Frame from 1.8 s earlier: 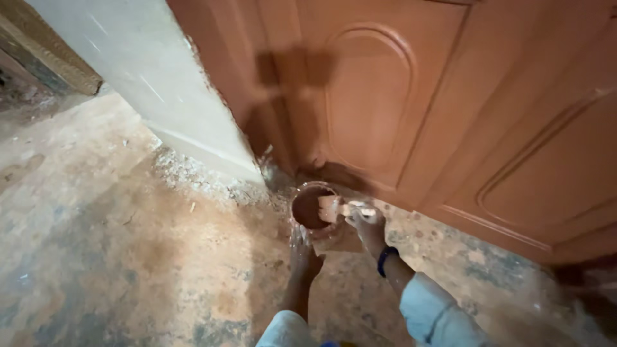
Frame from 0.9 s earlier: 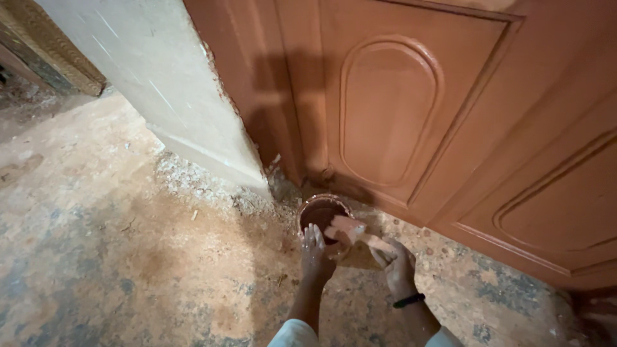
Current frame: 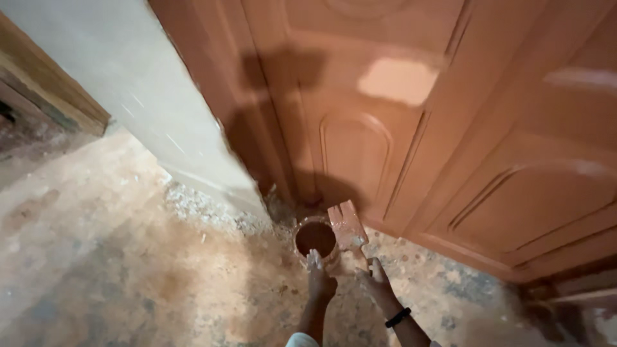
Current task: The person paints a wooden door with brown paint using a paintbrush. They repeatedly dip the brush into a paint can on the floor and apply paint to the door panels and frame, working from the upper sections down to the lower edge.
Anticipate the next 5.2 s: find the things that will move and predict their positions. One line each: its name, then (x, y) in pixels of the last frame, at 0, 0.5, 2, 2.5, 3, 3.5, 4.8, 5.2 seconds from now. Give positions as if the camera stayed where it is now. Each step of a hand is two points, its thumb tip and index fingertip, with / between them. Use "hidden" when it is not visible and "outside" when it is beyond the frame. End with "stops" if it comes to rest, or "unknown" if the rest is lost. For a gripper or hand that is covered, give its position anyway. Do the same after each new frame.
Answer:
wooden-handled paintbrush: (355, 242) (404, 218) hidden outside hidden hidden hidden hidden
left hand: (330, 268)/(314, 234) (335, 227)/(321, 189) outside unknown
right hand: (349, 262)/(354, 256) (414, 269)/(412, 270) unknown

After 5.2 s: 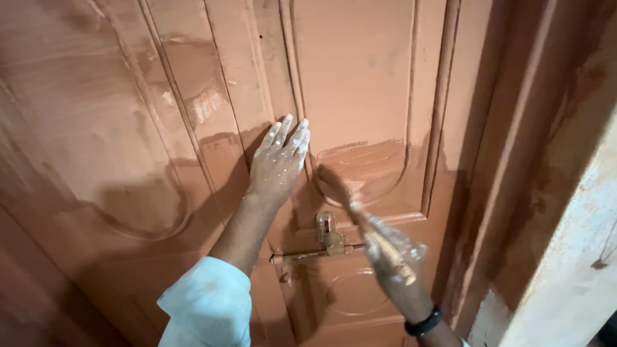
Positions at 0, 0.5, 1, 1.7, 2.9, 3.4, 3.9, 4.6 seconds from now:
wooden-handled paintbrush: (357, 209) (387, 205) (369, 213) (343, 240) (444, 190) (441, 208) (450, 145) (463, 120)
left hand: (299, 154)/(304, 132) (300, 155)/(304, 130) (298, 157)/(304, 131) (300, 155)/(306, 130) (304, 153)/(308, 130) (317, 147)/(313, 122) (346, 132)/(345, 107) (333, 135)/(337, 105)
right hand: (366, 238)/(364, 222) (387, 244)/(393, 222) (377, 246)/(381, 230) (357, 270)/(357, 257) (444, 221)/(449, 209) (451, 232)/(450, 218) (468, 163)/(472, 147) (479, 147)/(480, 131)

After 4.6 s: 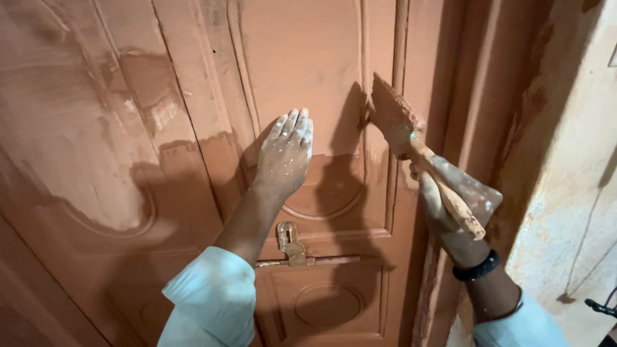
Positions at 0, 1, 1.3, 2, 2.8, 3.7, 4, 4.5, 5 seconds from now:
wooden-handled paintbrush: (413, 143) (403, 177) (403, 229) (409, 204) (382, 231) (331, 255) (297, 245) (287, 187) (287, 242)
left hand: (302, 148)/(307, 119) (320, 147)/(323, 121) (324, 145)/(326, 122) (329, 145)/(332, 119) (319, 145)/(321, 119) (271, 132)/(282, 99) (231, 133)/(239, 104) (247, 121)/(244, 92) (251, 128)/(245, 98)
right hand: (427, 171)/(429, 154) (419, 206)/(423, 188) (418, 251)/(422, 236) (420, 234)/(419, 221) (385, 260)/(388, 241) (333, 286)/(334, 272) (303, 280)/(302, 266) (298, 209)/(302, 194) (292, 255)/(289, 246)

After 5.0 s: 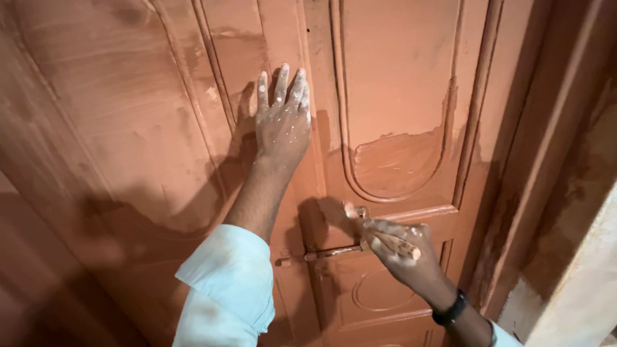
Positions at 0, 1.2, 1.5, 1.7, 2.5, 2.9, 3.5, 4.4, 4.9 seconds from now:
wooden-handled paintbrush: (364, 225) (362, 151) (364, 141) (358, 181) (370, 151) (379, 194) (390, 154) (399, 125) (381, 187)
left hand: (309, 114)/(301, 84) (305, 109)/(303, 81) (306, 109)/(305, 81) (311, 110)/(305, 84) (311, 107)/(310, 81) (316, 106)/(315, 80) (313, 105)/(316, 78) (306, 103)/(303, 80) (300, 111)/(294, 80)
right hand: (373, 237)/(367, 228) (370, 179)/(370, 161) (371, 171)/(376, 156) (362, 203)/(358, 189) (379, 171)/(375, 158) (388, 206)/(382, 198) (400, 182)/(401, 168) (409, 171)/(404, 156) (403, 220)/(393, 210)

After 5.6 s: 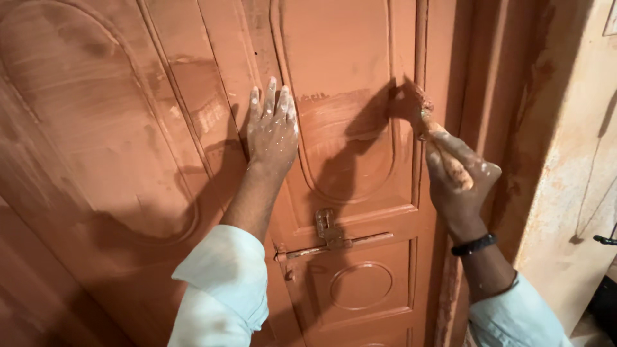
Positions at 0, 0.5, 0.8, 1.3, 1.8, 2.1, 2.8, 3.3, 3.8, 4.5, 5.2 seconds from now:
wooden-handled paintbrush: (426, 121) (352, 174) (364, 173) (381, 128) (338, 204) (321, 122) (350, 223) (322, 127) (332, 222) (398, 115) (310, 159)
left hand: (291, 121)/(287, 95) (295, 126)/(296, 98) (299, 129)/(301, 101) (293, 127)/(295, 100) (273, 142)/(276, 118) (272, 136)/(274, 113) (274, 144)/(278, 119) (271, 133)/(267, 103) (262, 145)/(260, 115) (276, 141)/(275, 113) (262, 140)/(258, 108)
right hand: (430, 146)/(434, 132) (367, 205)/(360, 198) (385, 197)/(380, 189) (384, 161)/(380, 153) (355, 226)/(334, 222) (342, 160)/(323, 148) (365, 234)/(350, 234) (338, 171)/(325, 159) (341, 241)/(334, 241) (413, 134)/(410, 121) (324, 185)/(323, 174)

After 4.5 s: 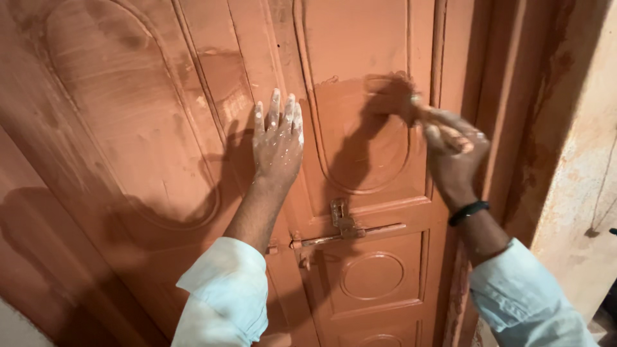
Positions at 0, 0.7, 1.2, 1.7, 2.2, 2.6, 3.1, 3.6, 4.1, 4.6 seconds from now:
wooden-handled paintbrush: (415, 106) (329, 148) (440, 103) (403, 196) (382, 174) (368, 165) (406, 198) (432, 116) (450, 170) (455, 66)
left hand: (294, 131)/(294, 104) (281, 130)/(278, 99) (318, 139)/(326, 111) (324, 144)/(331, 116) (315, 145)/(322, 117) (311, 140)/(315, 114) (317, 147)/(323, 119) (335, 142)/(340, 117) (349, 143)/(357, 117) (361, 136)/(371, 108)
right hand: (430, 124)/(428, 111) (341, 173)/(341, 163) (446, 134)/(449, 121) (421, 231)/(411, 224) (394, 201)/(387, 199) (381, 197)/(368, 193) (420, 214)/(416, 213) (454, 155)/(443, 144) (474, 193)/(472, 189) (466, 98)/(470, 83)

